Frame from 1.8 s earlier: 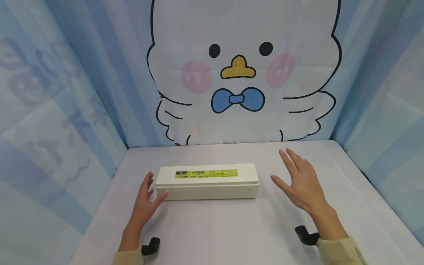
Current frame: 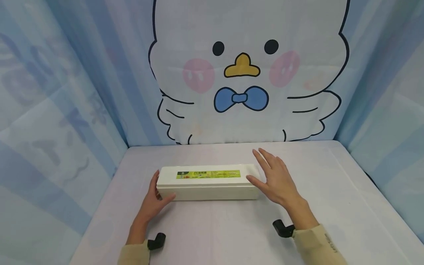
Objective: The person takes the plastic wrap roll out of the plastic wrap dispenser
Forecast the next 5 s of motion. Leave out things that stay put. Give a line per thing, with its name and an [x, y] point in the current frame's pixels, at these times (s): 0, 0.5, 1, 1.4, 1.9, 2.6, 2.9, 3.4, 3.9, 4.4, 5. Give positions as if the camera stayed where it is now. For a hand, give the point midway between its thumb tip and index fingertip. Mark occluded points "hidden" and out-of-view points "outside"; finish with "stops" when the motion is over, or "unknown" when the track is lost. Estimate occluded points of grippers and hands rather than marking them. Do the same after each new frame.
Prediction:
white dispenser lid with green label: [209, 175] [209, 175] [209, 175] [209, 175] [209, 175] [209, 175] [209, 175] [212, 169] [218, 160] [225, 160] [240, 159]

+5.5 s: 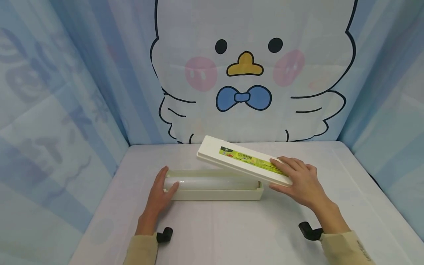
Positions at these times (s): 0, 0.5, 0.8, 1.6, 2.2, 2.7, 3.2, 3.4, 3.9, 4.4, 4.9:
white dispenser lid with green label: [251, 160] [260, 161] [265, 160] [271, 161] [277, 165] [285, 167] [292, 170] [295, 170] [297, 172] [304, 173] [308, 174]
right hand: [270, 171] [278, 172] [283, 172] [288, 175] [294, 177] [301, 181] [308, 184] [310, 185] [312, 186] [318, 187] [321, 188]

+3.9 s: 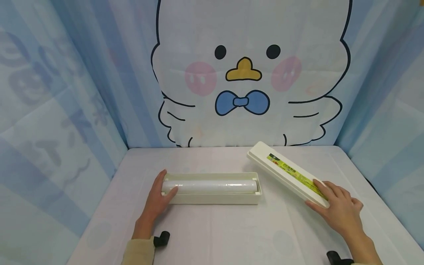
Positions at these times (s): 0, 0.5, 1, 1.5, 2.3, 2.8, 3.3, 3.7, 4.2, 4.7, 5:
white dispenser lid with green label: [295, 175] [302, 176] [306, 178] [311, 181] [317, 185] stops
right hand: [310, 189] [316, 190] [319, 191] [323, 194] [328, 197] [328, 198] [328, 197] [319, 185] [314, 177] [304, 172] [297, 169]

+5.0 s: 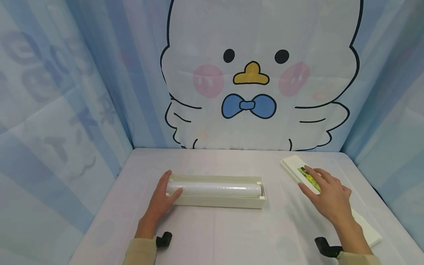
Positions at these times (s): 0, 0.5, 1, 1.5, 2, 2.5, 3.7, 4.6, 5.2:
right hand: [303, 174] [292, 171] [277, 170] [267, 171] [255, 177] [250, 180] [247, 189] [247, 186] [247, 184]

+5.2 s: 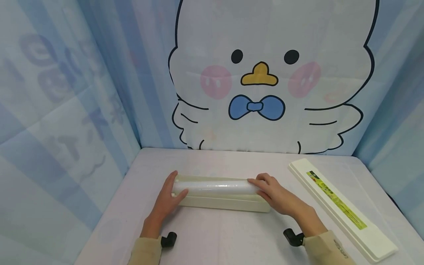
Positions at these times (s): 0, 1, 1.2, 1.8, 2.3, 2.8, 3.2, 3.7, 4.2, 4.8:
plastic wrap roll: [220, 188] [220, 187] [220, 187] [220, 189] [219, 189] [225, 187] [230, 182] [236, 180] [248, 177] [267, 174]
right hand: [254, 187] [247, 187] [246, 188] [245, 191] [245, 192] [252, 191] [258, 187] [265, 187] [276, 188] [296, 189]

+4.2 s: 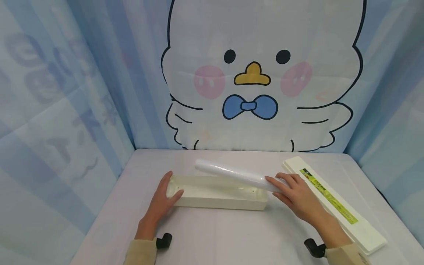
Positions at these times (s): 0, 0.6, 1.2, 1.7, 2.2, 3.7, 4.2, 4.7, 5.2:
plastic wrap roll: [242, 176] [261, 173] [270, 174] [277, 177] [283, 181] [296, 190] [294, 192] stops
right hand: [270, 186] [289, 187] [298, 191] [302, 193] [306, 195] [318, 205] [315, 211] [312, 216] [312, 218]

